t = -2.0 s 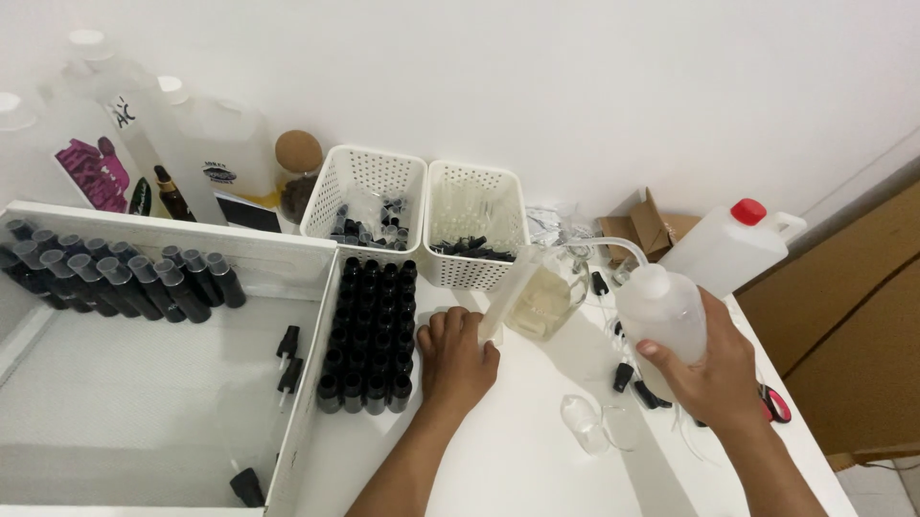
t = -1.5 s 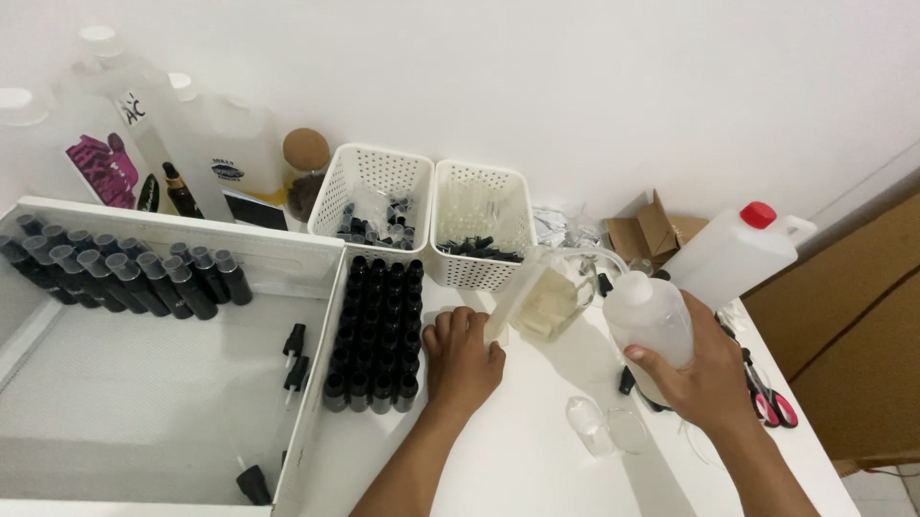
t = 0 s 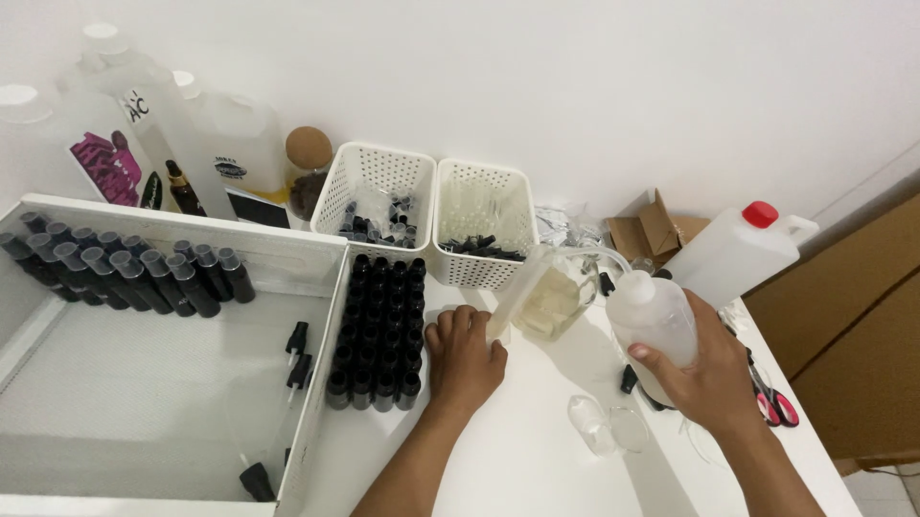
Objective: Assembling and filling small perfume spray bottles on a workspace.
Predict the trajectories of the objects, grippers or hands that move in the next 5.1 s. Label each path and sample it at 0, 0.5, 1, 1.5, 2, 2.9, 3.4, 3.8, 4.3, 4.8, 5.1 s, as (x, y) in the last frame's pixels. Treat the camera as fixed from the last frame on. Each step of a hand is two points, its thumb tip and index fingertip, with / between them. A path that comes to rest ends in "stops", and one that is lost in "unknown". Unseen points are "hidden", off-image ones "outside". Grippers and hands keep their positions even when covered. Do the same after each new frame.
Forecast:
translucent squeeze wash bottle: (653, 332) (651, 332) (650, 331) (650, 331) (644, 332) (626, 296) (626, 282) stops
clear plastic graduated cylinder: (516, 293) (516, 293) (516, 293) (516, 293) (516, 293) (517, 292) (520, 290) (520, 290) (529, 286) (594, 299) (615, 323)
small clear glass beaker: (622, 429) (622, 429) (622, 429) (622, 429) (622, 429) (622, 429) (623, 433) (592, 357) (485, 312) (489, 304) (507, 311)
left hand: (496, 346)/(487, 319) (496, 345)/(487, 319) (494, 347)/(487, 320) (497, 346)/(488, 321) (496, 347)/(487, 320) (493, 346)/(488, 322) (476, 332)/(487, 303) (541, 385)/(520, 323) (499, 330)/(468, 291) (503, 322)/(471, 283) (517, 331)/(492, 292)
right hand: (636, 350)/(670, 289) (636, 350)/(672, 289) (635, 349)/(672, 290) (635, 350)/(672, 289) (630, 347)/(665, 291) (603, 313)/(668, 273) (606, 466)/(608, 413) (560, 377)/(593, 330) (529, 285)/(556, 262) (620, 278)/(610, 259) (619, 305)/(600, 285)

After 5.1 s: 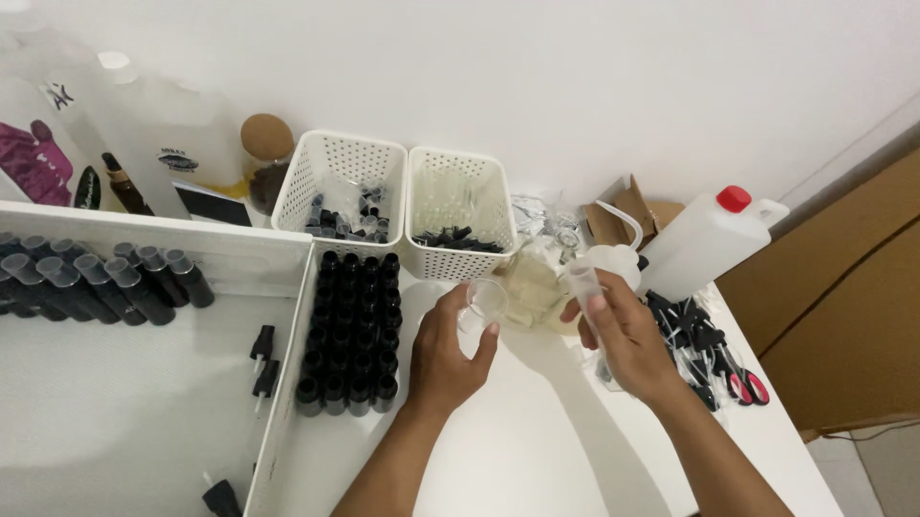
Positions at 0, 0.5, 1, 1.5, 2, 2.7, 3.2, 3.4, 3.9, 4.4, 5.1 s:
clear plastic graduated cylinder: (592, 313) (591, 306) (585, 301) (582, 297) (579, 298) (578, 296) (577, 295) stops
right hand: (596, 296)/(577, 275) (572, 297)/(555, 269) (556, 300)/(543, 271) (550, 299)/(539, 272) (548, 299)/(534, 271) stops

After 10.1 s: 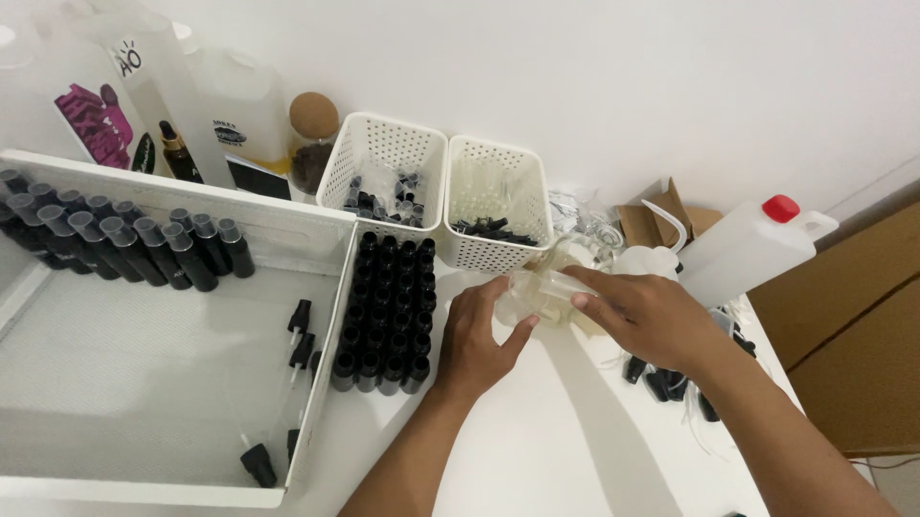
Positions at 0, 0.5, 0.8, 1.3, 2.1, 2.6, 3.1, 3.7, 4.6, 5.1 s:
clear plastic graduated cylinder: (604, 296) (599, 293) (603, 294) (589, 294) (542, 272) (536, 279) stops
small clear glass beaker: (520, 297) (520, 297) (521, 297) (520, 297) (516, 264) (577, 284) (645, 372) (617, 385) (616, 373) (602, 360)
small black perfume bottle: (417, 375) (417, 375) (417, 375) (417, 375) (417, 375) (417, 375) (417, 375) (399, 371) (521, 288) (520, 241)
left hand: (537, 318)/(509, 280) (536, 319)/(509, 282) (535, 318)/(510, 282) (528, 313)/(516, 276) (540, 285)/(505, 232) (582, 311)/(561, 250) (494, 423)/(480, 370) (407, 393)/(421, 380) (543, 290)/(527, 266) (535, 240)/(540, 205)
right hand: (576, 296)/(565, 271) (568, 294)/(555, 270) (572, 296)/(561, 272) (571, 309)/(560, 282) (535, 271)/(549, 243) (555, 312)/(609, 253) (623, 393)/(659, 346) (600, 413)/(623, 359) (604, 399)/(617, 346) (594, 384)/(604, 332)

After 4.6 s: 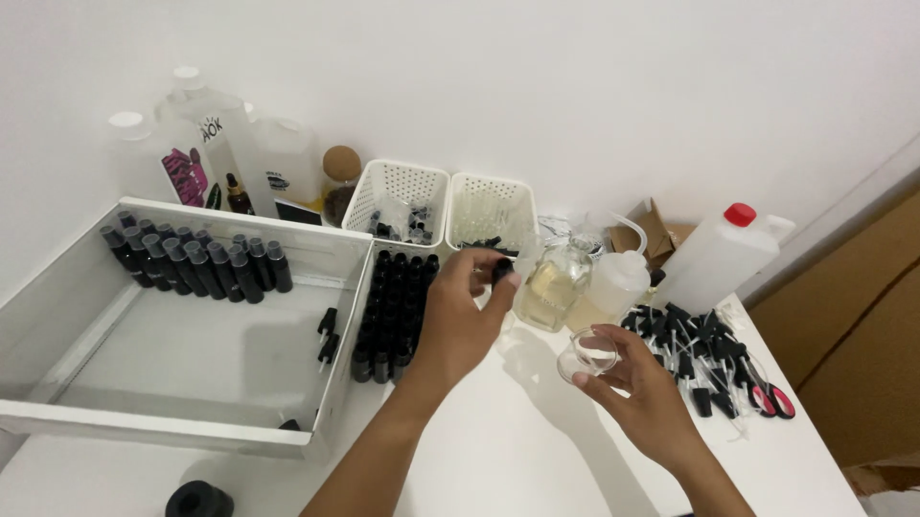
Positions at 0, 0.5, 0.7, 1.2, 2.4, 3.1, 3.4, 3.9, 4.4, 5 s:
small clear glass beaker: (591, 355) (581, 347) (576, 337) (595, 225) (540, 213) (529, 210) (529, 209) (526, 208) stops
small black perfume bottle: (497, 276) (496, 240) stops
left hand: (513, 274)/(503, 260) (506, 237)/(510, 213) (506, 238)/(501, 223) (502, 243)/(496, 222) (509, 248)/(507, 223) (505, 247)/(502, 221) stops
right hand: (580, 376)/(593, 334) (574, 366)/(583, 324) (567, 354)/(576, 314) (597, 246)/(606, 193) (547, 227)/(534, 185) (540, 222)/(523, 182) (539, 221)/(522, 182) (535, 220)/(517, 180) stops

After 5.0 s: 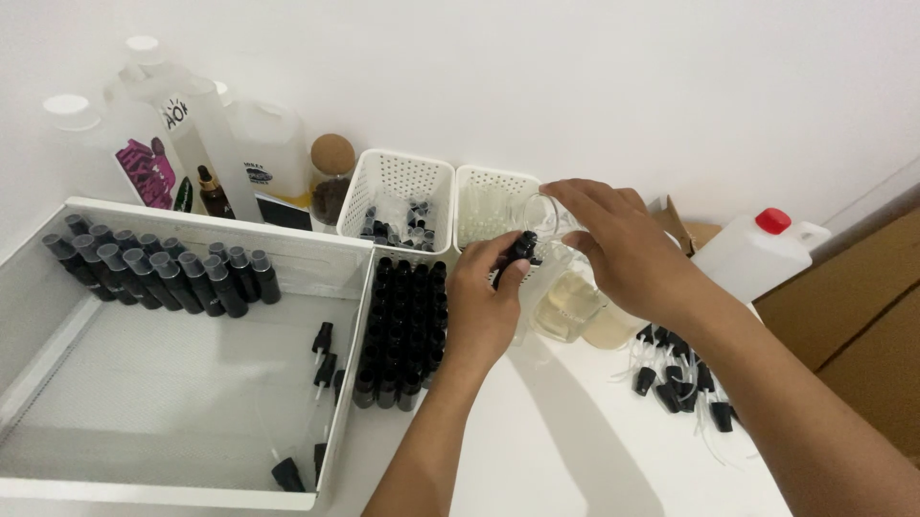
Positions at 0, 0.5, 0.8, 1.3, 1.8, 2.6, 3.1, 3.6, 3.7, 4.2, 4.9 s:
small clear glass beaker: (552, 218) (550, 216) (548, 213) (546, 214) (545, 213) (540, 213) (533, 210) (519, 200) (538, 205) (644, 413) (675, 428)
small black perfume bottle: (515, 256) (513, 255) (512, 253) (511, 254) (510, 253) (509, 253) (506, 253) (496, 249) (500, 241) (499, 245) (509, 250)
left hand: (523, 260)/(519, 231) (521, 260)/(517, 232) (519, 260)/(515, 232) (519, 259)/(514, 232) (519, 259)/(514, 232) (517, 258)/(512, 229) (514, 257)/(511, 228) (506, 254)/(503, 229) (509, 248)/(505, 220) (508, 247)/(501, 224) (511, 252)/(500, 228)
right hand: (565, 233)/(539, 187) (566, 230)/(540, 188) (563, 229)/(538, 184) (561, 228)/(535, 184) (559, 228)/(532, 184) (559, 226)/(531, 183) (561, 233)/(528, 190) (544, 197)/(497, 209) (585, 197)/(510, 190) (624, 431)/(631, 400) (720, 421)/(726, 403)

